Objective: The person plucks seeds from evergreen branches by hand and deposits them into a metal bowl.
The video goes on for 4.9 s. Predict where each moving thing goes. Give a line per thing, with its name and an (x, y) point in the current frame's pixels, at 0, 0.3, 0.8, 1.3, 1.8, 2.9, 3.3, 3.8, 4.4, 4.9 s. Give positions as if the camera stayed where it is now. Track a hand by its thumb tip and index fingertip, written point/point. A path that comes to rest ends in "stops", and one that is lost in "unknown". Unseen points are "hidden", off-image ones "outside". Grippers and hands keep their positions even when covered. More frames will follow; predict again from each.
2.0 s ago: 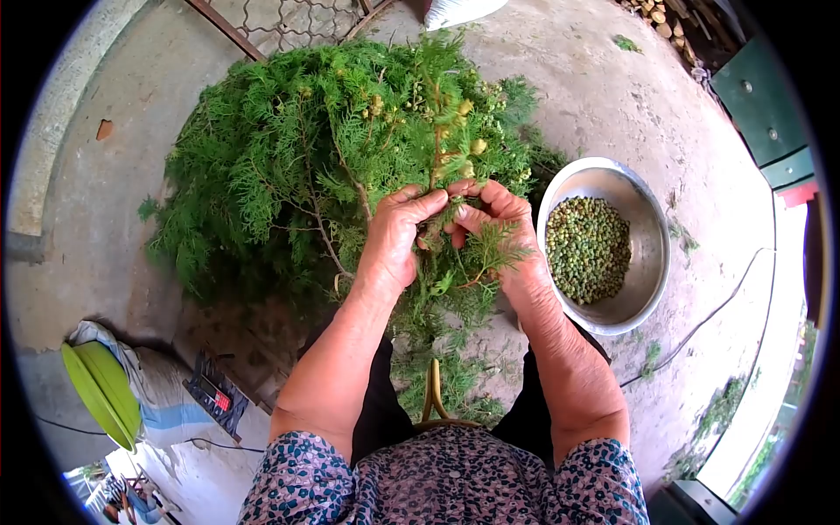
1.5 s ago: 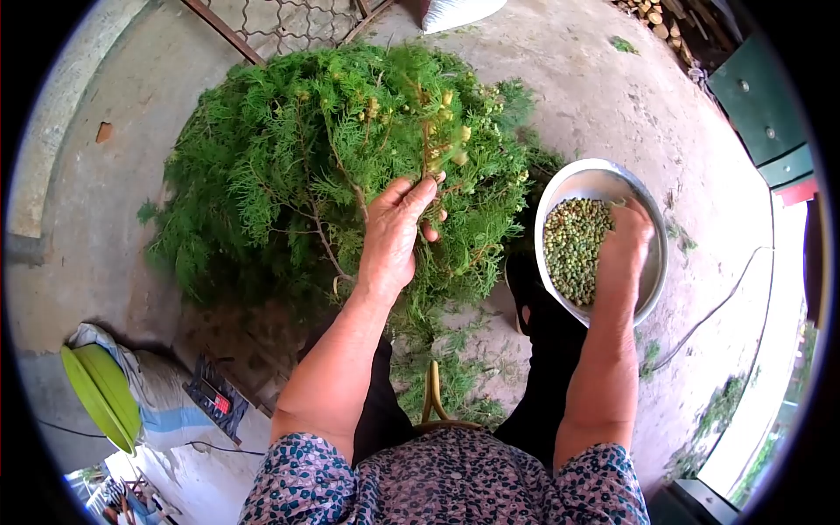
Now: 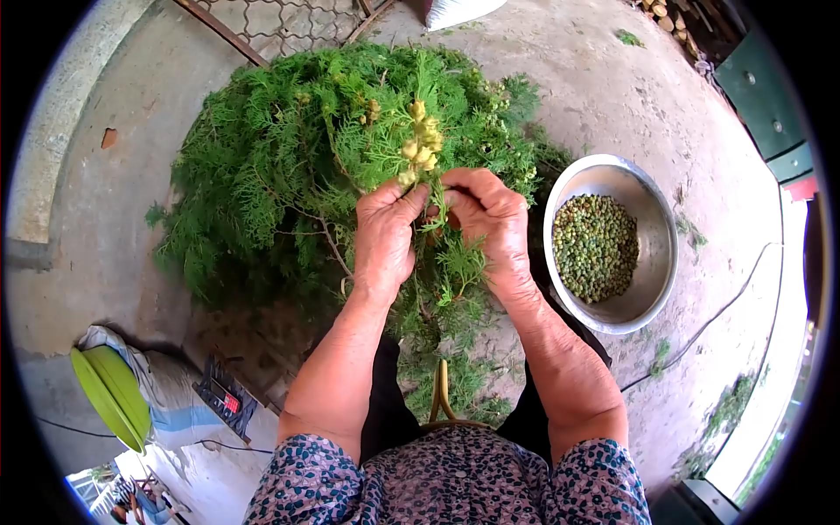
small evergreen sprig with seed cones: (413, 168) (398, 154) (380, 150) (400, 160) (432, 158) (441, 171) (446, 166) (477, 178) stops
left hand: (425, 186)/(431, 178) (410, 184)/(416, 182) (399, 178)/(405, 175) (417, 184)/(421, 185) (438, 185)/(418, 161) (446, 185)/(456, 192) (445, 183)/(455, 184) (470, 204)/(471, 200) (471, 196)/(479, 191) (473, 207)/(466, 205)
right hand: (447, 196)/(443, 180) (486, 169)/(483, 166) (453, 195)/(462, 185) (550, 141)/(535, 145) (457, 188)/(455, 167) (488, 173)/(473, 178) (631, 187)/(634, 176) (520, 198)/(526, 165) (522, 165)/(495, 170) (462, 202)/(475, 178)

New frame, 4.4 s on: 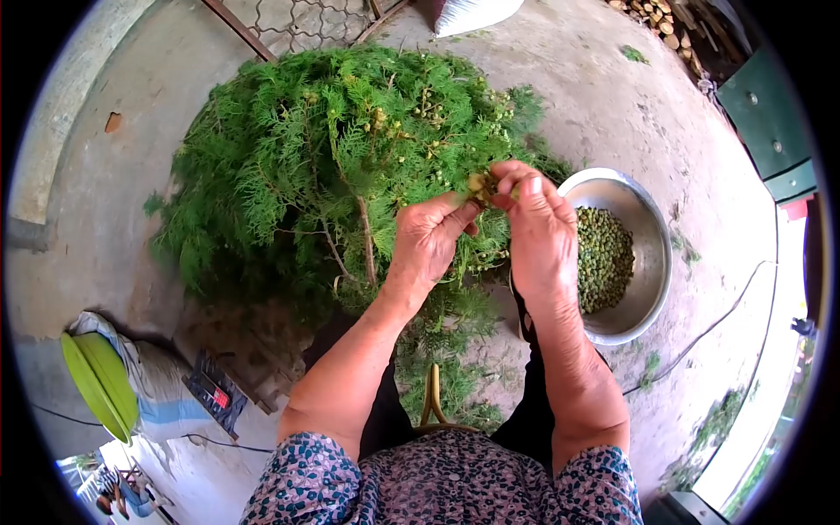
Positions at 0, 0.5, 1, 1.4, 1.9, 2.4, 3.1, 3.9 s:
left hand: (477, 202)/(485, 198) (478, 213)/(471, 211) (476, 209)/(477, 222) (469, 212)/(468, 224) (474, 205)/(473, 211) (477, 217)/(473, 224) (468, 206)/(471, 231) (464, 212)/(472, 209)
right hand: (529, 175)/(503, 178) (470, 207)/(483, 184) (514, 181)/(496, 180) (479, 202)/(476, 188) (501, 192)/(491, 184) (486, 206)/(478, 191) (539, 182)/(533, 179) (549, 165)/(533, 172)

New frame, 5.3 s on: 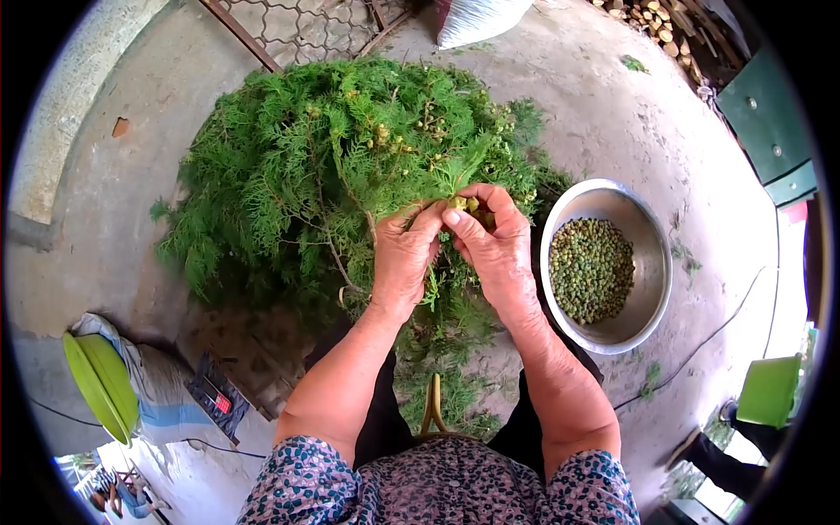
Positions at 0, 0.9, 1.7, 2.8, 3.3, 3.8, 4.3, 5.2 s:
small evergreen sprig with seed cones: (455, 192) (475, 214) (451, 179) (446, 193) (447, 190) (441, 192) (434, 184) (447, 192)
left hand: (442, 208)/(450, 206) (461, 223)/(468, 236) (440, 203)/(459, 201) (441, 203)/(446, 216) (445, 204)/(452, 209) (454, 210)/(455, 211) (437, 203)/(446, 209) (447, 216)/(467, 217)
right hand: (446, 217)/(460, 200) (538, 189)/(532, 193) (652, 223)/(647, 219) (485, 226)/(478, 230) (471, 214)/(468, 217) (461, 219)/(456, 224) (505, 189)/(494, 194) (473, 220)/(469, 244)

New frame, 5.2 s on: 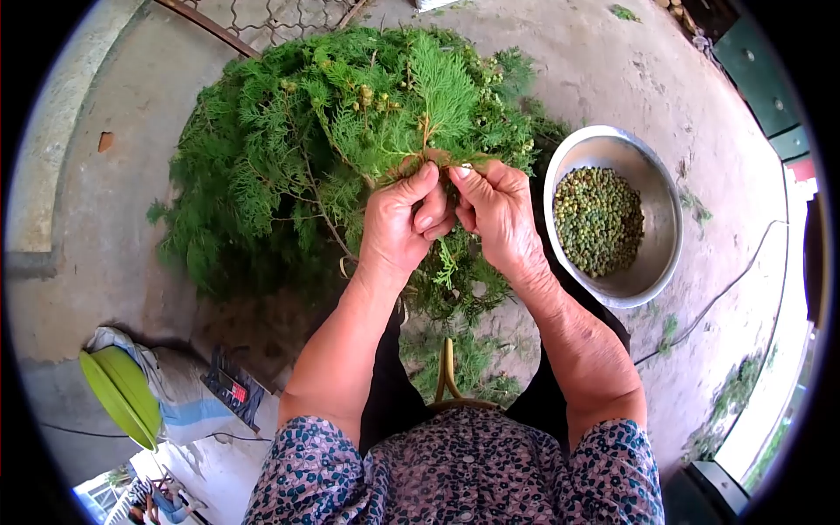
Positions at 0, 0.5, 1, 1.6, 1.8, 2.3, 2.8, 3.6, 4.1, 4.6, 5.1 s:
small evergreen sprig with seed cones: (424, 138) (358, 136) (333, 135) hidden hidden hidden hidden hidden hidden hidden hidden
large evergreen branch with woody stem: hidden hidden hidden (408, 184) (403, 183) (420, 206) (448, 198) (403, 275) (407, 278) (391, 288) (399, 286)
left hand: (426, 163)/(448, 162) (355, 150)/(379, 142) (341, 146)/(357, 140) (384, 192)/(356, 163) (355, 232)/(353, 215) (326, 262)/(329, 252) (344, 262)/(352, 250) (323, 246)/(332, 232) (357, 246)/(356, 238) (363, 252)/(365, 249) (410, 284)/(402, 243)
right hand: (456, 164)/(455, 192) (583, 182)/(573, 170) (485, 269)/(489, 251) (427, 255)/(423, 259) (459, 234)/(451, 238) (467, 281)/(496, 267) (562, 349)/(528, 355) (503, 314)/(485, 315) (456, 335)/(438, 331) (415, 326)/(413, 312) (436, 292)/(441, 283)

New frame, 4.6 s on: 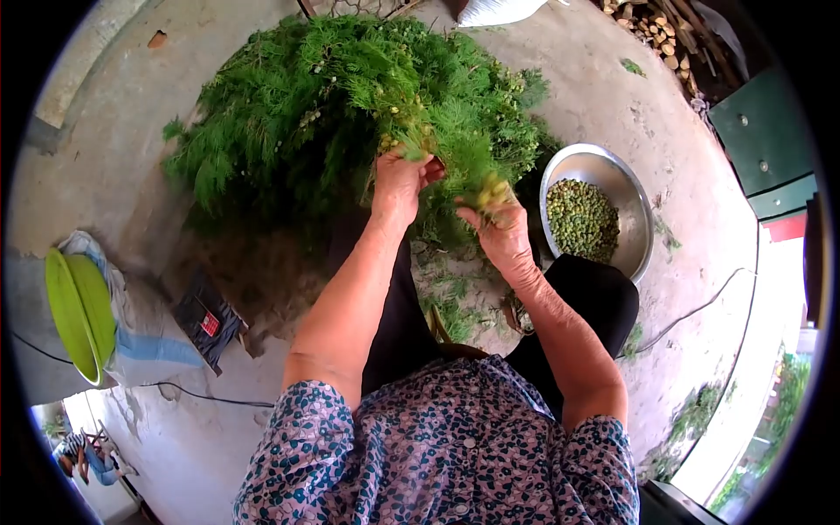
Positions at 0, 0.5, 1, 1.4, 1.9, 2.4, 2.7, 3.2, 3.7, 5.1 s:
large evergreen branch with woody stem: (449, 177) (457, 175) (456, 181) (455, 184) (459, 188) (450, 190) (449, 190) (453, 195) stops
left hand: (428, 151)/(431, 148) (468, 173)/(465, 147) (462, 160)/(456, 143) (467, 165)/(463, 150) (473, 175)/(472, 175) (459, 167)/(455, 167) (453, 169)/(451, 163) (464, 177)/(457, 172) (458, 169)/(456, 169) (461, 185)/(458, 186)
right hand: (467, 205)/(469, 193) (488, 180)/(491, 177) (483, 182)/(484, 170) (466, 191)/(468, 187) (483, 168)/(493, 150) (504, 150)/(494, 159) (520, 157)/(510, 161) (476, 177)/(477, 170) (506, 181)/(503, 185) (509, 182)/(500, 181)

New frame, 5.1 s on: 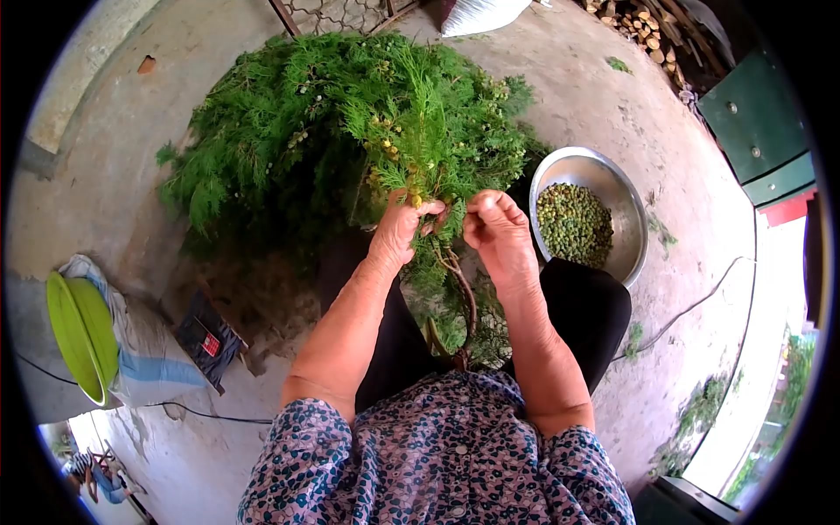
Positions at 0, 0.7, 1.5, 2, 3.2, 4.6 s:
large evergreen branch with woody stem: (432, 217) (430, 212) (483, 179) (478, 154) (491, 150) (487, 143)
left hand: (441, 202)/(438, 203) (420, 189)/(427, 193) (482, 137)/(493, 150) (493, 128)/(498, 135) (509, 127)/(504, 137) (498, 144)/(494, 134)
right hand: (488, 197)/(479, 196) (508, 175)/(507, 177) (596, 130)/(593, 123) (503, 121)/(506, 116) (513, 114)/(507, 115) (519, 104)/(510, 106)

